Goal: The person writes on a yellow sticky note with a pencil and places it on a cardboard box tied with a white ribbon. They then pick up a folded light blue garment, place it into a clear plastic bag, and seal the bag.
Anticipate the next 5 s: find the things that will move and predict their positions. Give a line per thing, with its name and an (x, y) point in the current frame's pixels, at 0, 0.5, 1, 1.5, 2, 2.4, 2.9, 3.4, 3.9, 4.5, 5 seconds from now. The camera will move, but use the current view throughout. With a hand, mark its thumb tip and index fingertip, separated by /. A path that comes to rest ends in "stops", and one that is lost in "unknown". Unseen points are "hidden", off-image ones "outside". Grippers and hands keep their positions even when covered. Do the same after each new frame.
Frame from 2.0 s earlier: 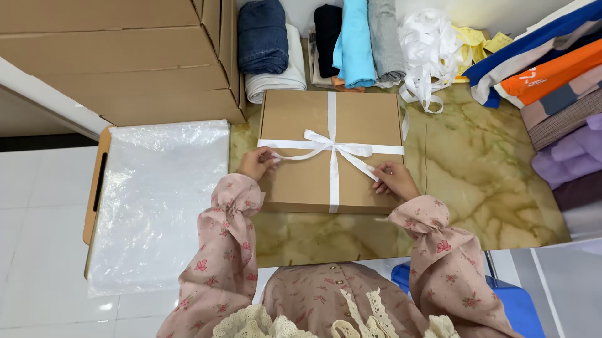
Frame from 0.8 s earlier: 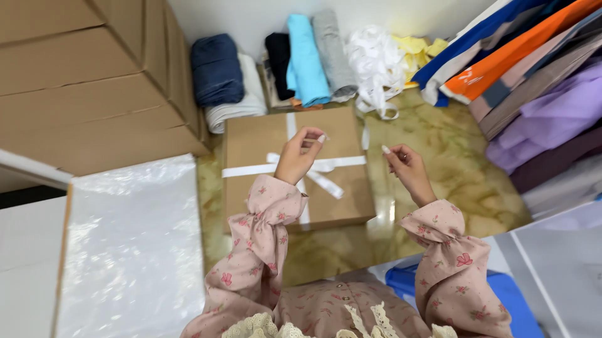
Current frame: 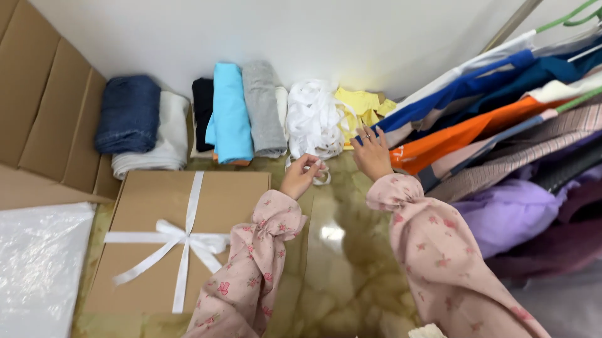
yellow sticky note: hidden (366, 97) (364, 98) (375, 97) (385, 106) (368, 170) (292, 220) (207, 306) (181, 288) (213, 252) (228, 208)
orange-yellow pencil: (346, 147) (346, 147) (346, 147) (353, 153) (358, 146) (324, 176) (248, 242) (191, 262) (192, 272) (217, 219) (297, 196)
left hand: (320, 162)/(322, 163) (344, 138)/(345, 139) (351, 140)/(351, 141) (359, 149)/(358, 149) (360, 146)/(360, 142) (330, 172)/(330, 182) (274, 232)/(252, 233) (220, 260)/(196, 255) (213, 258)/(194, 262) (222, 239)/(220, 219) (228, 206)/(230, 192)
right hand: (355, 150)/(352, 140) (374, 142)/(375, 139) (369, 132)/(366, 119) (384, 112)/(386, 108) (391, 116)/(395, 113) (379, 163)/(391, 159) (310, 211)/(317, 201) (214, 274)/(210, 255) (192, 267)/(177, 265) (222, 207)/(224, 211) (266, 189)/(270, 194)

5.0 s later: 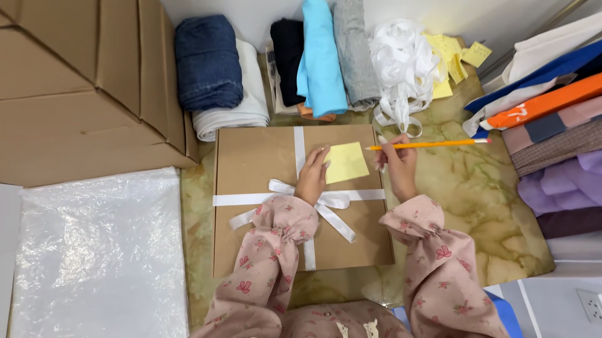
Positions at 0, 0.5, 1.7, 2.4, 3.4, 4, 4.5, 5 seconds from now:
orange-yellow pencil: (428, 145) (391, 157) (368, 151) stops
right hand: (382, 140)/(388, 145) (347, 149)/(354, 157) (331, 150)/(337, 158) (332, 151)/(338, 159) stops

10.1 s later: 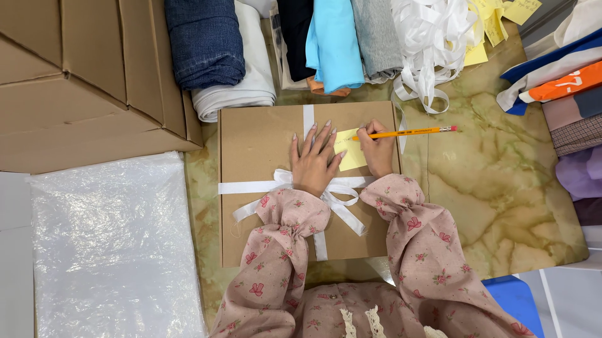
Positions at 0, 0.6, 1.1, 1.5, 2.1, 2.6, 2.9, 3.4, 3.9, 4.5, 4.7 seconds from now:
orange-yellow pencil: (403, 133) (404, 134) (409, 132) (408, 133) (410, 133) (412, 134) (412, 135) (413, 136) stops
right hand: (360, 130)/(366, 139) (362, 131)/(368, 140) (366, 128)/(372, 138) (366, 129)/(371, 138) (368, 128)/(373, 139) (370, 129)/(375, 138) (371, 129)/(375, 138) (372, 130)/(377, 139) stops

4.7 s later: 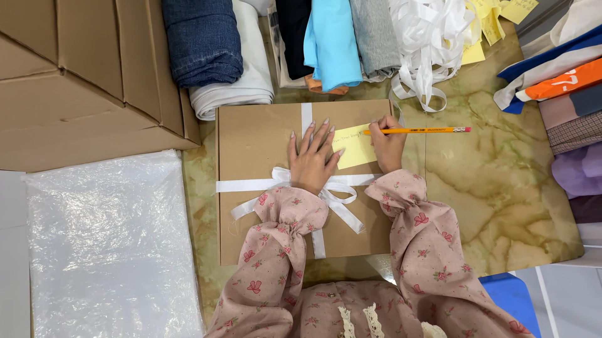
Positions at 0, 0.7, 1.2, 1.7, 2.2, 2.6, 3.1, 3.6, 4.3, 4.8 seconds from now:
right hand: (373, 124)/(378, 133) (376, 124)/(382, 134) (379, 125)/(384, 135) stops

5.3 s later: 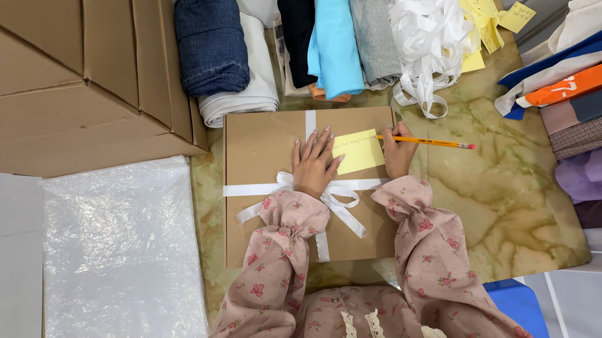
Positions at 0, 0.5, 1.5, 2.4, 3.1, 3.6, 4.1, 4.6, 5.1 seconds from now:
orange-yellow pencil: (424, 141) (434, 147) (385, 152) (386, 150) (387, 150) (394, 146) stops
right hand: (387, 129)/(391, 140) (390, 133)/(394, 141) (344, 142)/(351, 155) (347, 144)/(354, 154) (350, 143)/(356, 153) (355, 140)/(361, 150) (351, 142)/(358, 152) (354, 139)/(360, 151) (356, 141)/(363, 150)

